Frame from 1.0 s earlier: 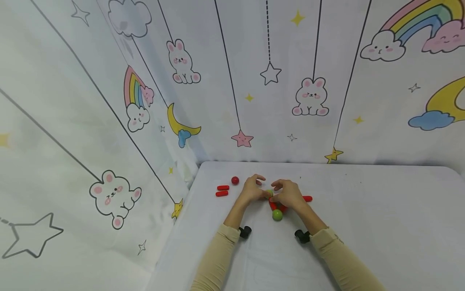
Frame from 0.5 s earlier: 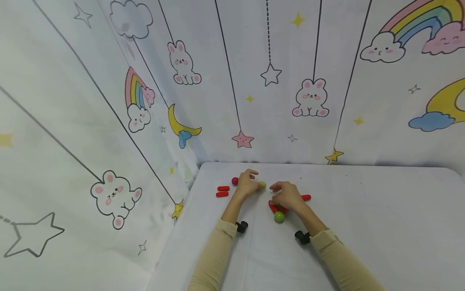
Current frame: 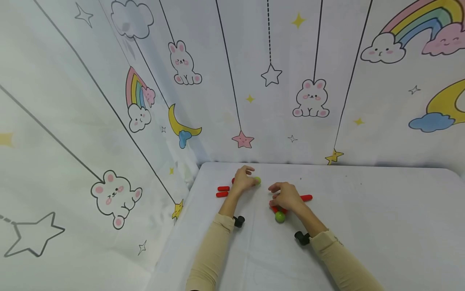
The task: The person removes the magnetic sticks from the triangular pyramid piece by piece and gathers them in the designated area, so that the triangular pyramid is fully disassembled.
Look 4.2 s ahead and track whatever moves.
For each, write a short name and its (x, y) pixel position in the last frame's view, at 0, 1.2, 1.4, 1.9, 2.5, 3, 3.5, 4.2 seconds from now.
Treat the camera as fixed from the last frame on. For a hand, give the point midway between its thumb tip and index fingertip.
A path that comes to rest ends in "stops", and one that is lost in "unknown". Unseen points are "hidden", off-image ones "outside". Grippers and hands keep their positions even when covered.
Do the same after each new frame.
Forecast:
left hand: (258, 176) (257, 174) (257, 174) (253, 175) (257, 180) (264, 190) (273, 194) (269, 201)
right hand: (271, 197) (273, 195) (273, 194) (276, 193) (279, 204) (276, 209) stops

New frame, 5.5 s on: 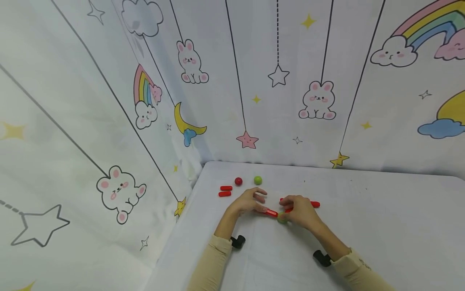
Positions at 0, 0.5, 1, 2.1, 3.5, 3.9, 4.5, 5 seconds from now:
red magnetic stick: (272, 213) (271, 213) (264, 211) (233, 199) (223, 195) stops
left hand: (268, 202) (268, 203) (261, 201) (228, 194) (218, 188) (218, 188) (222, 183) (234, 185)
right hand: (281, 211) (280, 214) (282, 213) (284, 213) (283, 212) (284, 209) (293, 206) (292, 206)

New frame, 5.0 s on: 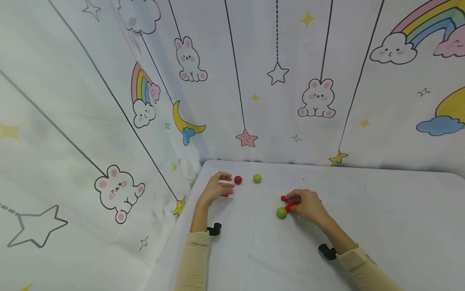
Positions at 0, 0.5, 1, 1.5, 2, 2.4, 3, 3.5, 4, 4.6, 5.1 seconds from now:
green magnetic ball: (281, 213) (280, 212) (277, 212) (276, 211) (275, 211) (276, 210) (266, 201) (267, 193) (267, 184) (271, 179) (274, 178)
left hand: (233, 183) (249, 187) (261, 192) (273, 198) (278, 205) (279, 207) (271, 197) (270, 188) (270, 181) (275, 175) (276, 173)

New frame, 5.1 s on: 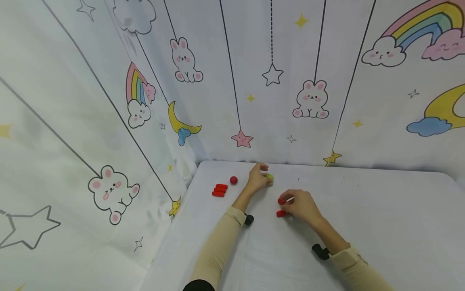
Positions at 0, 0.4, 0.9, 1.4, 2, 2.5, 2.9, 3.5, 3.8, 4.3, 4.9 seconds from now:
red magnetic stick: (282, 213) (283, 215) (284, 214) (285, 216) (292, 221) (286, 217) (281, 210) (278, 210) stops
red magnetic stick: (282, 201) (282, 203) (283, 204) (285, 205) (284, 213) (283, 207) (285, 200) (283, 202) stops
red magnetic stick: hidden hidden hidden hidden hidden hidden (305, 220) (301, 222) (300, 223) (297, 224) (296, 225)
green magnetic ball: hidden hidden (295, 210) (296, 211) (296, 208) (296, 208) (293, 210) (290, 213) (289, 213) stops
left hand: (271, 174) (271, 172) (271, 173) (270, 173) (266, 175) (265, 184) (267, 192) (273, 200) stops
right hand: (283, 204) (285, 203) (289, 202) (294, 204) (296, 205) (295, 206) (291, 206) (287, 206) (287, 207) stops

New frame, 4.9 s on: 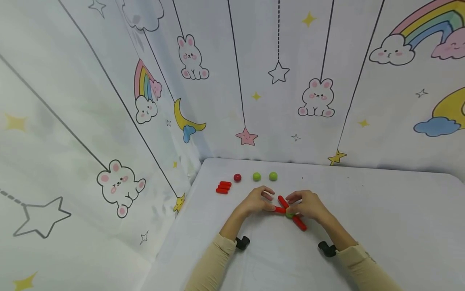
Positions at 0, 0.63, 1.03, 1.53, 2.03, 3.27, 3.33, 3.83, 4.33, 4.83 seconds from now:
red magnetic stick: (280, 210) (262, 202) (250, 199) (236, 195) (226, 194) (221, 195) stops
left hand: (277, 201) (259, 194) (246, 192) (232, 189) (221, 187) (216, 187) (216, 187) (221, 178) (243, 180) (266, 188)

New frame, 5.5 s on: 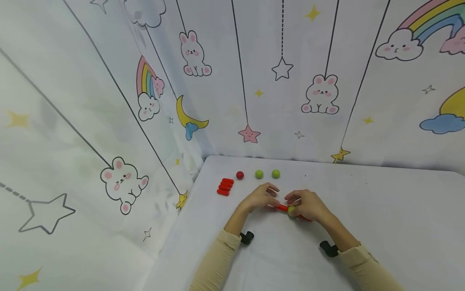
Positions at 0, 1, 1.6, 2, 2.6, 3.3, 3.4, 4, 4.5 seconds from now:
red magnetic stick: (282, 208) (282, 209) (268, 201) (264, 197) (249, 191) (233, 191) (231, 192) (221, 195) (222, 196)
left hand: (281, 198) (280, 202) (268, 194) (262, 189) (248, 184) (231, 184) (229, 185) (220, 186) (219, 188)

